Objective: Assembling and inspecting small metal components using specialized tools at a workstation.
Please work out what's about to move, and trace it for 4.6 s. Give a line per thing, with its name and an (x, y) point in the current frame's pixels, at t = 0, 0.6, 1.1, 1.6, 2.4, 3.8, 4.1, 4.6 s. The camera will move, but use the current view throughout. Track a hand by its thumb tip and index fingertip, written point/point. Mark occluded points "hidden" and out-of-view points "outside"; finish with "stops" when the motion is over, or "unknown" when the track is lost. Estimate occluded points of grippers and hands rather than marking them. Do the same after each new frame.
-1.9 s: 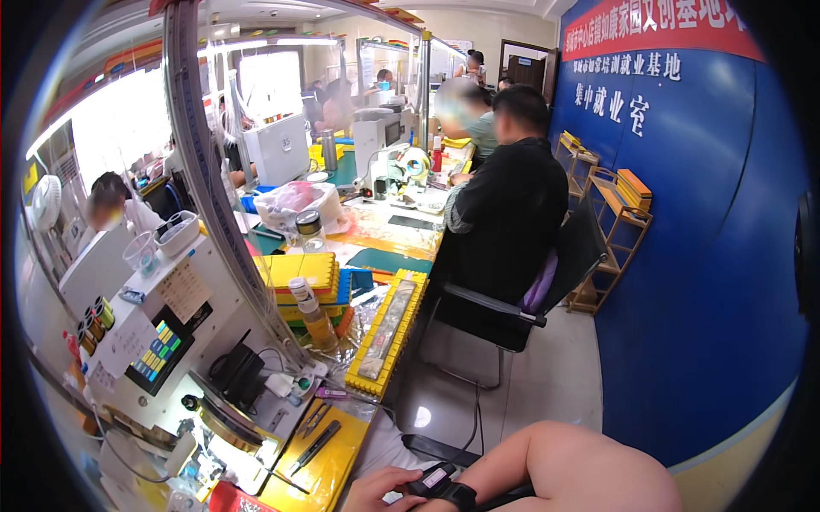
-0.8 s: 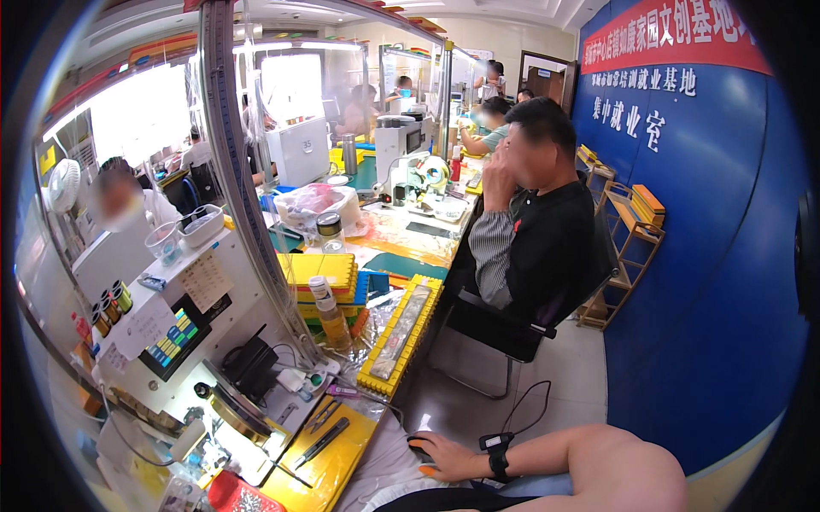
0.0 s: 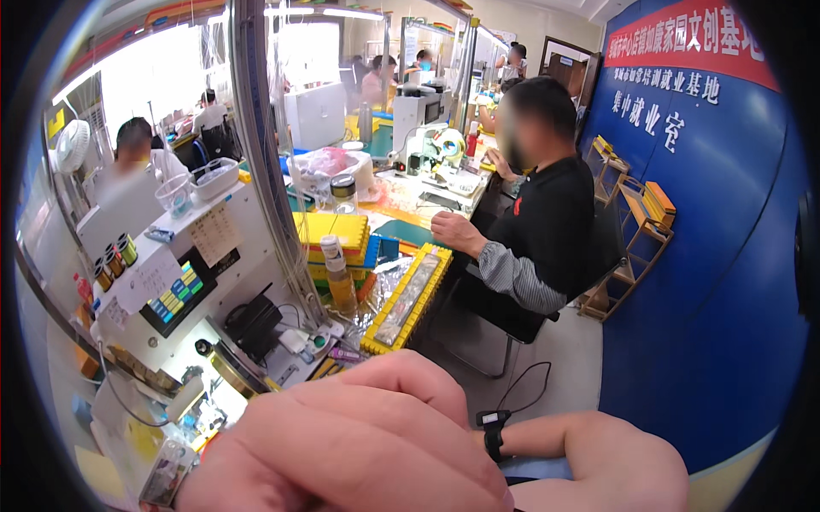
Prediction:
right hand: (418, 441)/(411, 412) (419, 440)/(411, 412) (417, 444)/(408, 417) (417, 432)/(406, 416) (256, 458)/(242, 435) (345, 458)/(333, 436) (377, 445)/(366, 429) (429, 422)/(422, 406)

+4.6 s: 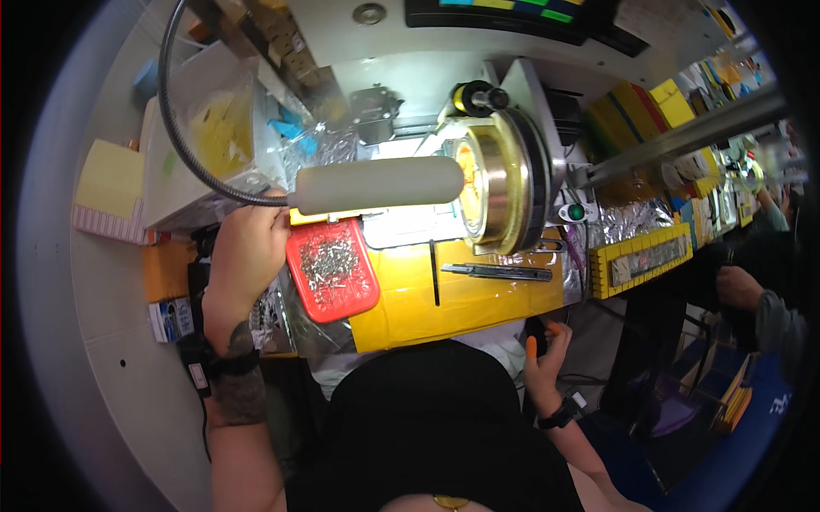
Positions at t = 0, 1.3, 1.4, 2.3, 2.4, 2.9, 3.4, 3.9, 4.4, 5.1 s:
left hand: (283, 214)/(282, 206) (320, 376)/(299, 372) (319, 372)/(301, 372) (291, 349)/(279, 337) (297, 338)/(286, 327) (298, 345)/(287, 345) (330, 325)/(319, 310) (326, 311)/(324, 299) (332, 278)/(324, 276) (327, 280)/(319, 246)
right hand: (532, 342)/(545, 326) (543, 334)/(544, 340) (545, 332)/(547, 338) (529, 307)/(532, 318) (535, 304)/(538, 317) (540, 312)/(548, 323) (448, 342)/(459, 341) (444, 295)/(453, 294) (443, 299)/(452, 297) (437, 294)/(441, 285)

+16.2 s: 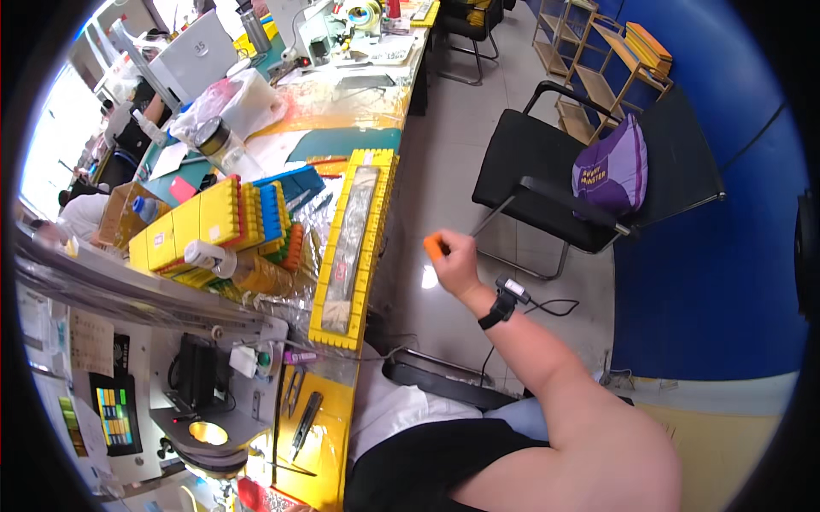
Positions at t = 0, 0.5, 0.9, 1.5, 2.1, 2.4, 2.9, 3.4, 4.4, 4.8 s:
left hand: outside (306, 482)/(306, 483) (315, 492)/(314, 492) (318, 492)/(313, 490) (317, 494)/(311, 493) (311, 482)/(308, 480) (314, 492)/(315, 491) (311, 477)/(312, 474) (331, 444)/(330, 442) (334, 432)/(333, 431)
right hand: (420, 242)/(425, 247) (404, 252)/(412, 255) (399, 249)/(409, 252) (345, 277)/(345, 264) (334, 279)/(327, 261) outside (377, 454)/(371, 421) (321, 277)/(323, 270) stops

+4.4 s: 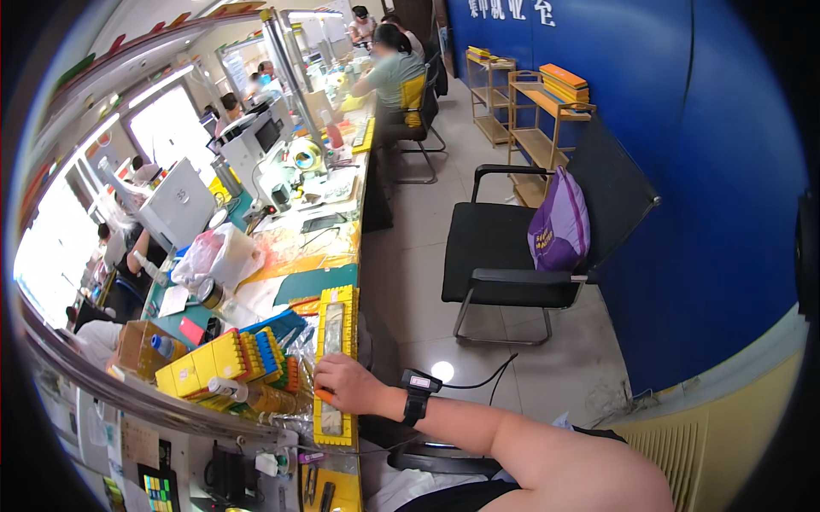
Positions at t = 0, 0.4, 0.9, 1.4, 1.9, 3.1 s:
right hand: (320, 395)/(322, 390) (321, 392)/(323, 388) (299, 321)/(293, 298) unknown

